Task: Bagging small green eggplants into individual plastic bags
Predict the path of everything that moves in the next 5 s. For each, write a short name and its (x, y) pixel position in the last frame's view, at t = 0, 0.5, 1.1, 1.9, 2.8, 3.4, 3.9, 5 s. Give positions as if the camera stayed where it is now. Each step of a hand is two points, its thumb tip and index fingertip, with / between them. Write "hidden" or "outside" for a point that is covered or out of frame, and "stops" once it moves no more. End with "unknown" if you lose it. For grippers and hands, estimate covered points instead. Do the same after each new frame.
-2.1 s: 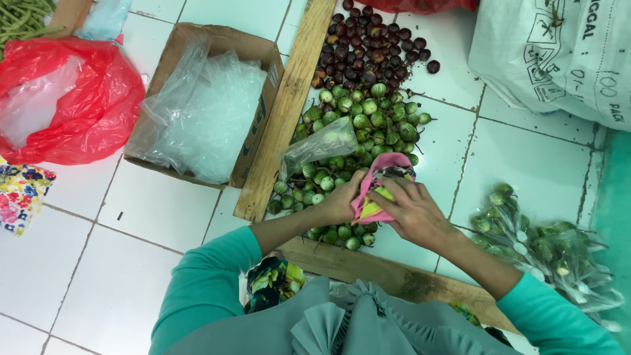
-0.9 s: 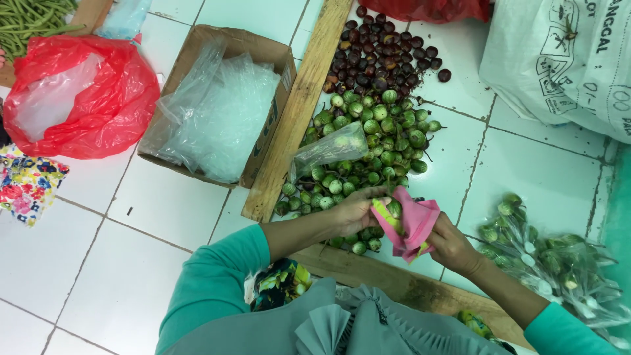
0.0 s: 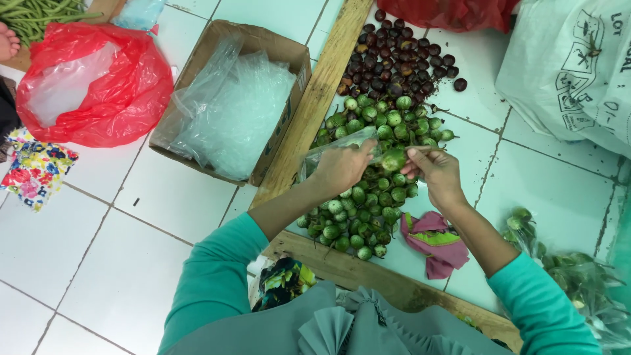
pink cloth with yellow trim: (435, 243) (435, 243) (435, 243) (435, 243) (432, 240) (431, 227) (441, 222) (400, 228)
small clear plastic bag: (338, 150) (340, 142) (319, 145) (317, 156) (344, 156) stops
small green eggplant: hidden hidden hidden hidden hidden hidden (358, 193) (371, 209)
left hand: (369, 158)/(374, 143) (346, 154)/(340, 149) (315, 155)/(310, 152) (317, 150)/(311, 147) (360, 200)/(361, 200) (348, 201)/(344, 181) (355, 203)/(357, 180) (390, 213)/(393, 222)
right hand: (411, 150)/(405, 150) (350, 133)/(349, 130) (318, 135)/(322, 135) (320, 147)/(317, 150) (424, 235)/(416, 215) (444, 231)/(424, 220) (448, 222)/(435, 199) (403, 231)/(394, 219)

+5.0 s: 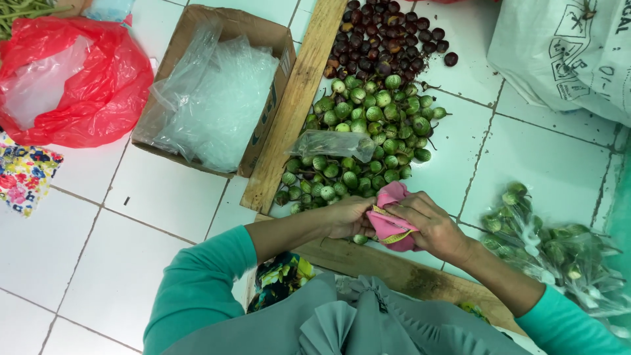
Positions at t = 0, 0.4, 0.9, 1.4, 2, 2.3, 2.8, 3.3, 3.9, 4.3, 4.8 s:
pink cloth with yellow trim: (392, 217) (437, 239) (422, 213) (415, 229) stops
small clear plastic bag: (332, 145) (332, 145) (332, 145) (332, 145) (328, 145) (326, 139) (314, 126) (299, 130) (344, 122) (413, 99) (390, 110)
small green eggplant: (364, 197) (369, 203) (361, 210) (370, 193) (378, 154) (363, 138) hidden hidden hidden (376, 147) (366, 133)
left hand: (383, 201)/(387, 209) (369, 193)/(372, 205) (362, 201)/(364, 211) (368, 184)/(373, 193) (366, 164)/(370, 143) (347, 144)/(346, 138) (311, 130)/(305, 127) (293, 118)/(291, 115) (334, 180)/(343, 111) (385, 192)/(395, 159) (387, 171)/(351, 179)
right hand: (395, 219)/(386, 208) (433, 231)/(424, 219) (431, 205)/(418, 200) (377, 208)/(370, 176) (383, 159)/(385, 145) (363, 144)/(369, 129) (315, 119)/(319, 118) (303, 112)/(314, 131) (358, 125)/(352, 113) (438, 72)/(441, 61) (421, 84)/(428, 73)

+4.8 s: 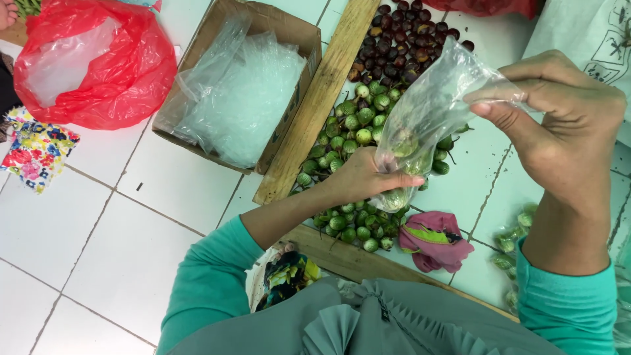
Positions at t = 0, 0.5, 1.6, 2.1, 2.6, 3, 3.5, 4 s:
small clear plastic bag: (429, 123) (433, 130) (422, 157) (416, 190) (395, 194) (386, 202) (379, 204) (359, 218)
left hand: (418, 184)/(381, 188) (411, 173)/(426, 143) (414, 193)/(431, 134) (410, 212)/(418, 216) (401, 203)/(398, 216) (395, 204)/(389, 219) (396, 206)/(390, 218) (387, 199)/(379, 216)
right hand: (471, 102)/(481, 91) (466, 136)/(472, 119) (447, 163)/(443, 156) (452, 183)/(447, 153) (448, 171)/(450, 145) (437, 169)/(433, 161) (428, 188)/(420, 178) (395, 208)/(383, 188)

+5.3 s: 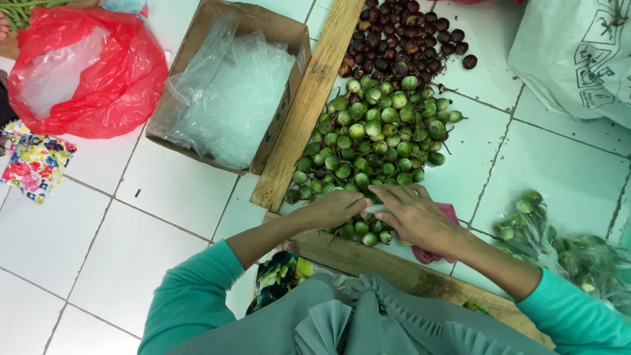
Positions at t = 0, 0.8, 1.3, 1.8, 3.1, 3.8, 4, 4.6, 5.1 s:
small clear plastic bag: (363, 215) (363, 202) (361, 201) (366, 199) (377, 190) (434, 204) (502, 213) (533, 265) hidden
left hand: (367, 197)/(364, 216) (378, 197)/(382, 166) (366, 185)/(370, 176) (371, 194)/(364, 188) (378, 185)/(381, 180) (423, 203)/(441, 178) (487, 229)/(525, 194) (508, 262)/(538, 246) (458, 235)/(473, 227)
right hand: (376, 215)/(371, 190) (377, 186)/(378, 189) (371, 191)/(369, 178) (374, 190)/(371, 184) (382, 182)/(381, 167) (436, 182)/(434, 173) (508, 196)/(505, 186) (553, 268)/(543, 258) (538, 224)/(526, 215)

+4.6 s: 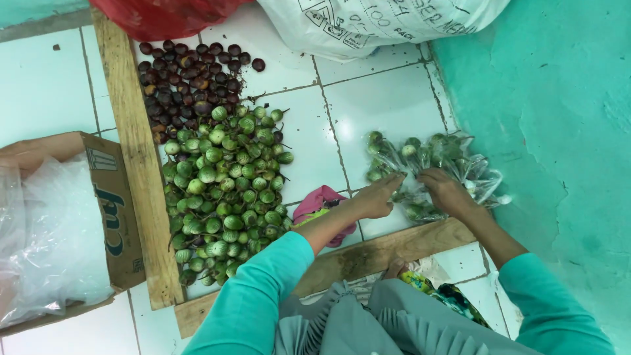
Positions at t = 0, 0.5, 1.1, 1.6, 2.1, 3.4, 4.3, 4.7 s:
pink cloth with yellow trim: (323, 213) (323, 213) (323, 213) (339, 219) (290, 214) (273, 226) (293, 220) (293, 220)
small green eggplant: hidden hidden hidden hidden (207, 197) (257, 215) (242, 219) (260, 225)
left hand: (391, 205)/(403, 177) (343, 211)/(352, 195) (241, 256)/(250, 242) (198, 237)/(206, 230) (213, 230)/(218, 210) (236, 217)/(256, 230) (77, 183)/(91, 178) (63, 199)/(44, 206)
right hand: (428, 183)/(417, 180) (388, 161)/(376, 160) (262, 237)/(263, 234) (339, 211)/(326, 211) (296, 207)/(273, 201) (272, 218)/(265, 210) (225, 225)/(219, 221) (241, 225)/(241, 225)

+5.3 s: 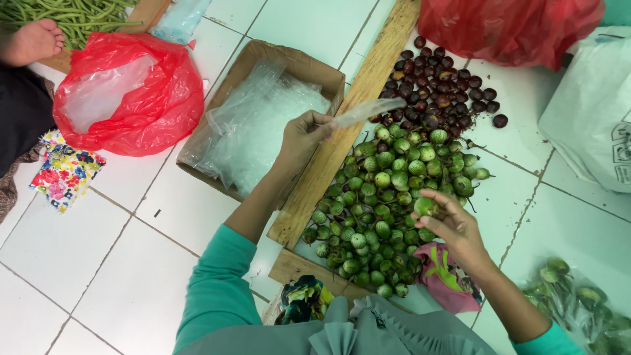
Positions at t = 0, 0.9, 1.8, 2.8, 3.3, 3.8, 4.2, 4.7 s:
pink cloth with yellow trim: (449, 277) (449, 277) (449, 277) (449, 277) (444, 271) (445, 258) (408, 255) (453, 262)
small clear plastic bag: (363, 112) (422, 211) (415, 207) (374, 191) stops
small green eggplant: (426, 207) (477, 199) (428, 208) (392, 179) stops
small green eggplant: hidden hidden hidden hidden hidden (329, 208) (364, 233) (423, 276)
left hand: (336, 124)/(334, 120) (392, 204)/(392, 196) (396, 214)/(395, 208) (324, 205)/(321, 197) (325, 208)/(323, 195) (333, 215)/(328, 194) (396, 249)/(397, 248) (434, 272)/(430, 265)
right hand: (424, 222)/(422, 193) (492, 214)/(495, 187) (445, 215)/(443, 200) (441, 195)/(439, 177) (439, 281)/(445, 254) (454, 268)/(453, 245) (421, 283)/(423, 253) (461, 272)/(458, 251)

